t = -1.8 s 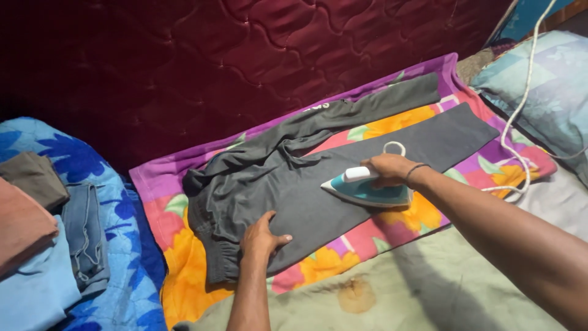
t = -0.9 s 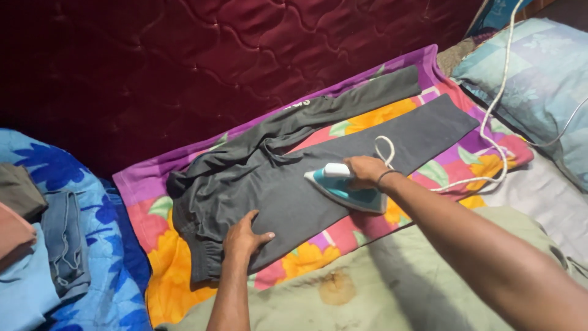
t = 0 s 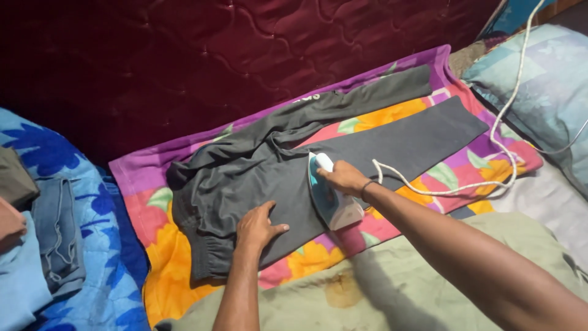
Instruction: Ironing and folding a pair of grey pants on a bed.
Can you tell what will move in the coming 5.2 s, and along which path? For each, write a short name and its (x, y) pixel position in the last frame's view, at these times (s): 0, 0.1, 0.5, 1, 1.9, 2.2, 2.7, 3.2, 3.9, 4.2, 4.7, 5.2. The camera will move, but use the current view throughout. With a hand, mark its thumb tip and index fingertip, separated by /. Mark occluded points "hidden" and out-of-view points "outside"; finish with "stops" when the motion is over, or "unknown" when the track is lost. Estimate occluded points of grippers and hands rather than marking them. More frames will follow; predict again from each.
teal and white iron: (332, 191) (333, 200) (327, 192) (327, 197) (326, 202) (329, 205) (329, 203) stops
right hand: (318, 170)/(334, 185) (318, 178)/(337, 193) (313, 174)/(330, 185) (312, 178)/(330, 186) (312, 183)/(330, 198) (313, 186)/(330, 198) (314, 184)/(330, 194) (315, 186)/(332, 199) (315, 187)/(332, 190) stops

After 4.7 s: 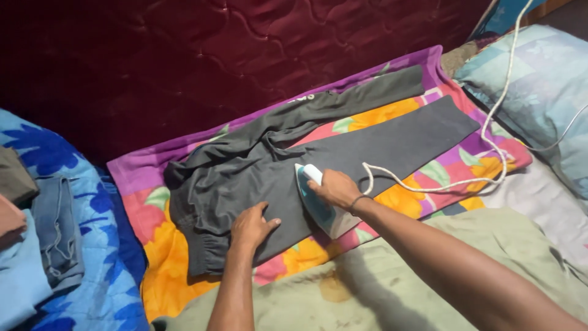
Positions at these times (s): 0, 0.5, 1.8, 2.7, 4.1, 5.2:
teal and white iron: (324, 201) (321, 203) (321, 203) (320, 202) (328, 222) (318, 209)
left hand: (279, 223)/(265, 204) (276, 224)/(263, 204) (277, 226)/(264, 206) (276, 227)/(264, 205) (283, 224)/(256, 192) (279, 232)/(262, 202)
right hand: (309, 186)/(326, 194) (307, 187)/(325, 191) (307, 188)/(324, 196) (306, 184)/(323, 194) (317, 205)/(333, 210) (305, 190)/(325, 200)

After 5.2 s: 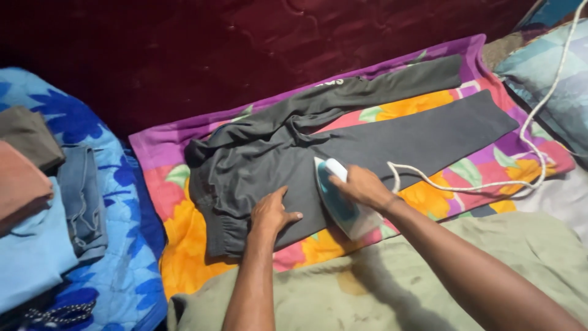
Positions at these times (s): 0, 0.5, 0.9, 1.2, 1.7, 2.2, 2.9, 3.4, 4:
teal and white iron: (344, 199) (341, 199) (368, 250) (386, 263) (399, 264) (380, 255) hidden hidden (541, 136)
left hand: (301, 218)/(284, 187) (298, 214)/(283, 189) (295, 208)/(282, 188) (295, 207)/(282, 188) (288, 197)/(279, 186) (287, 204)/(276, 190) (286, 205)/(275, 188) (286, 209)/(275, 189) (283, 223)/(274, 200)
right hand: (332, 178)/(350, 190) (330, 181)/(346, 193) (356, 234)/(369, 226) (395, 273)/(383, 249) (359, 186)/(356, 175) (392, 260)/(363, 238) unknown

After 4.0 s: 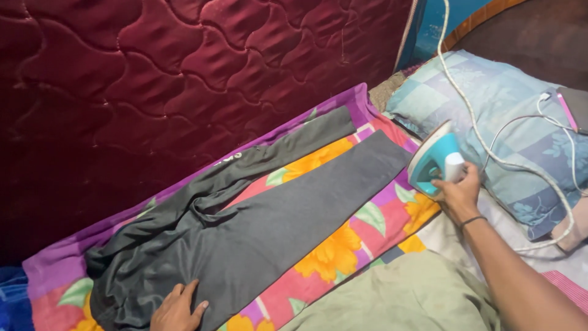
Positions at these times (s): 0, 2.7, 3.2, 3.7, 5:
teal and white iron: (437, 163) (450, 164) (454, 163) (453, 162) (432, 157)
grey adidas pants: (228, 234) (228, 234) (228, 234) (228, 234) (249, 228)
right hand: (432, 180)/(458, 158) (435, 197)/(435, 182) (440, 196)/(444, 185) (444, 195)/(451, 184) (327, 146)/(327, 155)

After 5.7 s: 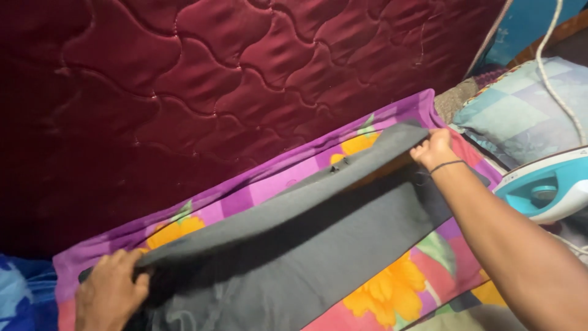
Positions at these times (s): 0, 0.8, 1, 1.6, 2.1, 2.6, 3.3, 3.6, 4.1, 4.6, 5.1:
teal and white iron: (546, 188) (546, 188) (546, 188) (546, 188) (546, 188) (546, 188) (546, 188) (546, 188) (546, 188) (496, 174) (496, 206)
grey adidas pants: (289, 241) (300, 259) (302, 262) (300, 261) (301, 261) (299, 260) (293, 255) (289, 255) (289, 255) (279, 252) (289, 255)
right hand: (429, 129)/(417, 126) (470, 180)/(472, 164) (461, 199)/(472, 186) (371, 216)/(376, 193) (358, 230)/(360, 207) (357, 231)/(359, 209) (353, 226)/(360, 204) (357, 224)/(364, 203) (495, 194)/(502, 192) (499, 169)/(493, 175) (506, 155)/(498, 162)

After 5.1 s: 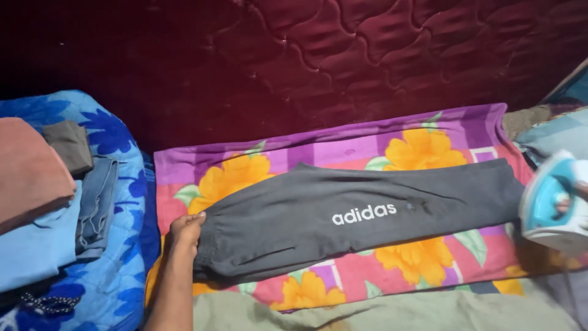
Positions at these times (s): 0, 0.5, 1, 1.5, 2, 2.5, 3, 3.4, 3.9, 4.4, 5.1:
teal and white iron: (556, 202) (308, 221) (249, 215) (246, 227) (258, 230) (264, 236) (269, 234) (279, 254) (281, 252) (275, 246) (283, 249)
grey adidas pants: (345, 212) (336, 201) stops
left hand: (204, 213)/(201, 218) (244, 232)/(237, 203) (245, 249)/(239, 199) (243, 256)/(241, 204) (244, 256)/(243, 204) (244, 255)/(241, 204) (244, 256)/(241, 204) (245, 257)/(242, 205) (255, 258)/(257, 211) (258, 259)/(256, 212) (266, 241)/(277, 218)
right hand: (570, 181)/(559, 187) (324, 198)/(327, 209) (261, 192)/(270, 209) (260, 205)/(271, 223) (265, 207)/(277, 225) (268, 213)/(282, 226) (270, 212)/(285, 226) (278, 230)/(292, 242) (282, 225)/(293, 233) (286, 220)/(292, 224) (289, 220)/(305, 231)

